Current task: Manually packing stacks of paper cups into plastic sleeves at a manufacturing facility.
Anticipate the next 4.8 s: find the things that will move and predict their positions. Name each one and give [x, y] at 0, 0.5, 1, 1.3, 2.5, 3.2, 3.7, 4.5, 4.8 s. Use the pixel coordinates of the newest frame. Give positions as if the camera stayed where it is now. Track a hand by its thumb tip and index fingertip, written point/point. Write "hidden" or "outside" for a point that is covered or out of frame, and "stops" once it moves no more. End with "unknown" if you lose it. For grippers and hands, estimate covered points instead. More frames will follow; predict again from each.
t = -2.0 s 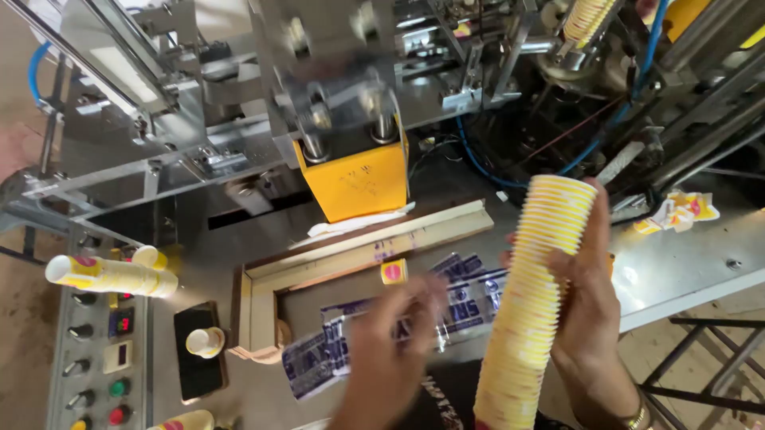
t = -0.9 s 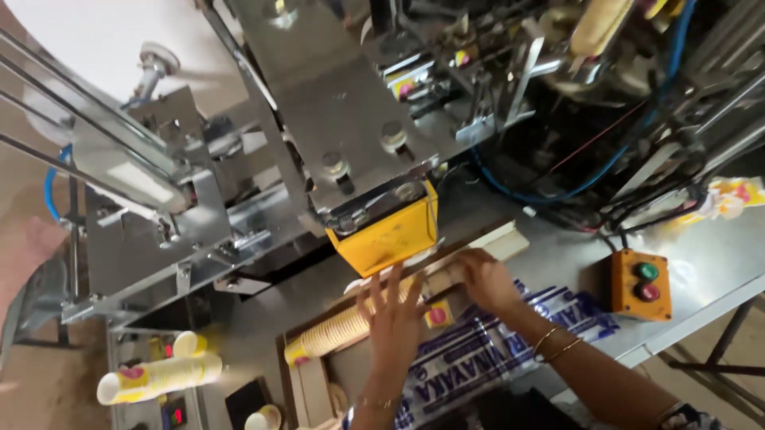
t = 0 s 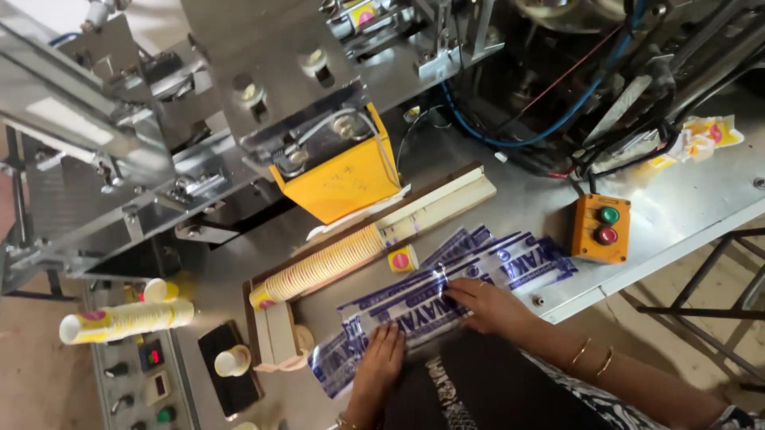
clear plastic sleeve with blue print: [436, 299] [433, 313] [424, 299] [416, 298] outside [400, 330] [426, 344] [431, 338] [419, 345]
left hand: [396, 354]/[398, 330] [397, 344]/[390, 346] [373, 330]/[378, 321] [366, 334]/[360, 305] outside/[143, 429] [352, 322]/[359, 311] [364, 327]/[375, 332] [429, 327]/[422, 308] [427, 331]/[401, 304]
right hand: [466, 326]/[450, 296] [460, 328]/[451, 299] [482, 266]/[470, 258] [488, 244]/[481, 233] [373, 357]/[346, 334] [437, 308]/[430, 304] [453, 300]/[458, 304] [437, 331]/[431, 311] [437, 327]/[426, 305]

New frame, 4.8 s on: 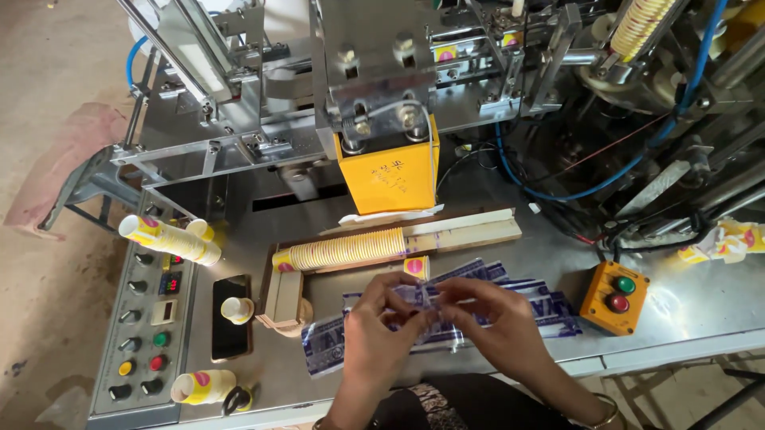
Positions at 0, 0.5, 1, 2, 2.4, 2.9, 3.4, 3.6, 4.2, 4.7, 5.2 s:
long stack of yellow paper cups: [339, 251] [339, 251] [339, 251] [339, 251] [337, 246] [339, 236] [327, 306] [354, 323] [416, 368] outside outside
clear plastic sleeve with blue print: [428, 313] [435, 319] [440, 316] [487, 296] [448, 291] [405, 285] [393, 318] [425, 289] [424, 255] [413, 335] outside
right hand: [445, 314]/[440, 294] [450, 303]/[448, 291] [449, 299]/[447, 288] [541, 251]/[528, 258] [440, 232]/[435, 232] [415, 236]/[415, 242] [424, 291]/[418, 299] [445, 230]/[441, 224] [438, 242]/[445, 232] outside outside

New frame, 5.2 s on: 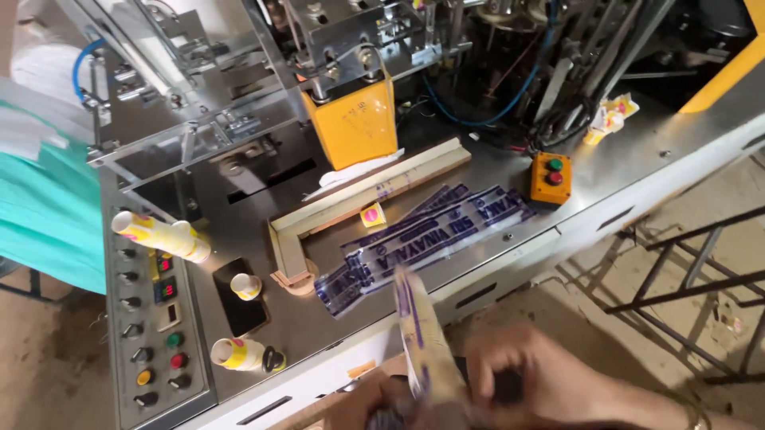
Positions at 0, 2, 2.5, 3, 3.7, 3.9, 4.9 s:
long stack of yellow paper cups: [426, 349] hidden hidden [412, 322] [363, 336] [366, 376] hidden
clear plastic sleeve with blue print: [423, 346] hidden [400, 328] [410, 321] [364, 334] [369, 376] hidden
right hand: [468, 404]/[491, 390] [416, 330]/[425, 329] [418, 327]/[424, 321] [411, 323]/[412, 300] [402, 338]/[413, 336] [378, 365]/[384, 363] [475, 291]/[468, 272]

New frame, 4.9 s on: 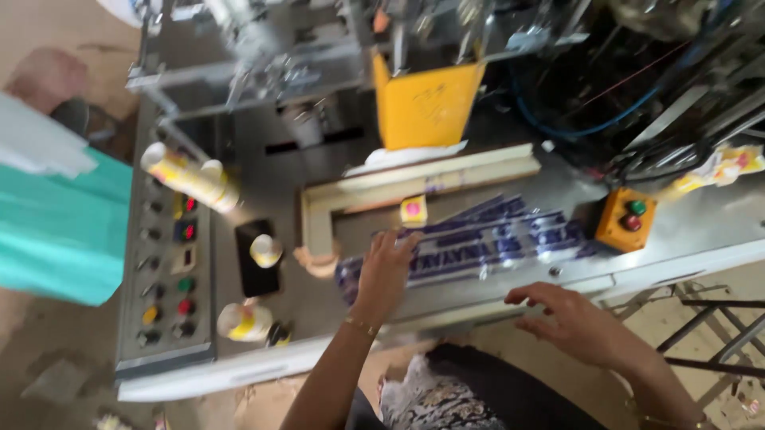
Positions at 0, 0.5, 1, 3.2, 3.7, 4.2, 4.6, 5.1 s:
yellow paper cup with pink logo: [414, 210] [360, 210] hidden [318, 210] [318, 210] hidden hidden hidden
long stack of yellow paper cups: outside outside outside outside [420, 201] [394, 189] [383, 189] [380, 189]
left hand: [405, 261]/[414, 240] [380, 229]/[387, 203] [337, 209]/[335, 191] [617, 83]/[678, 19] [381, 211]/[395, 190] [352, 215]/[351, 182] [334, 232]/[305, 211] [433, 187]/[427, 160]
right hand: [514, 322]/[509, 295] [575, 279]/[565, 258] [556, 252]/[546, 227] unknown

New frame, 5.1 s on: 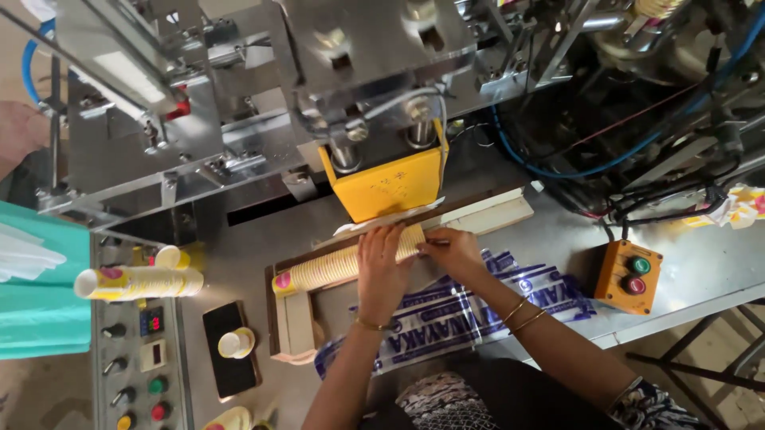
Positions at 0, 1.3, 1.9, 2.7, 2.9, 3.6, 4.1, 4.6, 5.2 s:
clear plastic sleeve with blue print: [460, 315] [454, 315] [447, 325] [441, 386] [414, 381] [298, 356] [289, 368] [348, 372] outside
left hand: [407, 257]/[397, 228] [404, 356]/[401, 348] [392, 352]/[379, 354] [410, 328]/[409, 306] [373, 315]/[373, 301] [153, 357]/[166, 344] [357, 339]/[342, 300] [347, 337]/[340, 334] [336, 369]/[331, 354]
right hand: [422, 246]/[428, 237] [466, 347]/[456, 317] [507, 305]/[504, 298] [425, 342]/[432, 333] [419, 325]/[433, 293] [413, 371]/[389, 345] [409, 366]/[383, 343] [408, 366]/[384, 341] [444, 327]/[412, 282]

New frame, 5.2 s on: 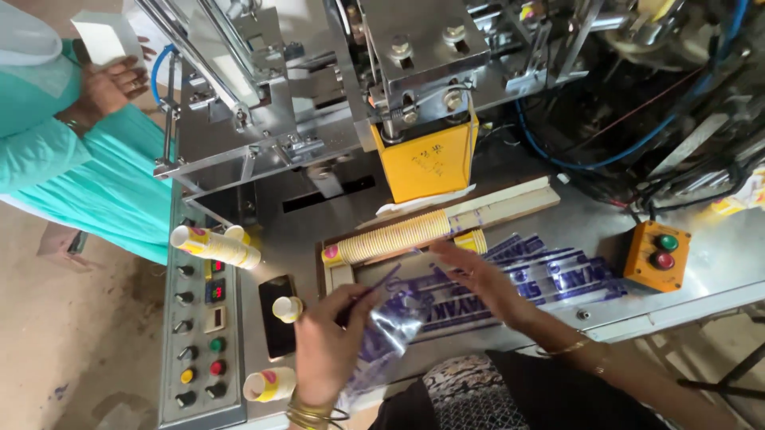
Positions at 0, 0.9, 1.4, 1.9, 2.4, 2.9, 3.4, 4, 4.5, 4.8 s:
clear plastic sleeve with blue print: [388, 328] [439, 291] [429, 297] [441, 298] [490, 289] [508, 310] [494, 307] [456, 310] [437, 282] [447, 272]
left hand: [374, 299]/[370, 289] [326, 312]/[326, 305] [306, 300]/[319, 308] [317, 314]/[330, 319] [371, 309]/[374, 302] [498, 297]/[484, 306] [479, 293]/[475, 276] [443, 293]/[439, 288] [418, 266]/[411, 265] [435, 273]/[432, 249]
right hand: [466, 277]/[438, 250] [572, 236]/[567, 240] [579, 262]/[567, 268] [581, 241]/[567, 250] [605, 231]/[593, 239] [517, 315]/[507, 290] [502, 292]/[501, 278] [460, 288]/[455, 281] [457, 283]/[455, 280] [445, 272]/[437, 241]

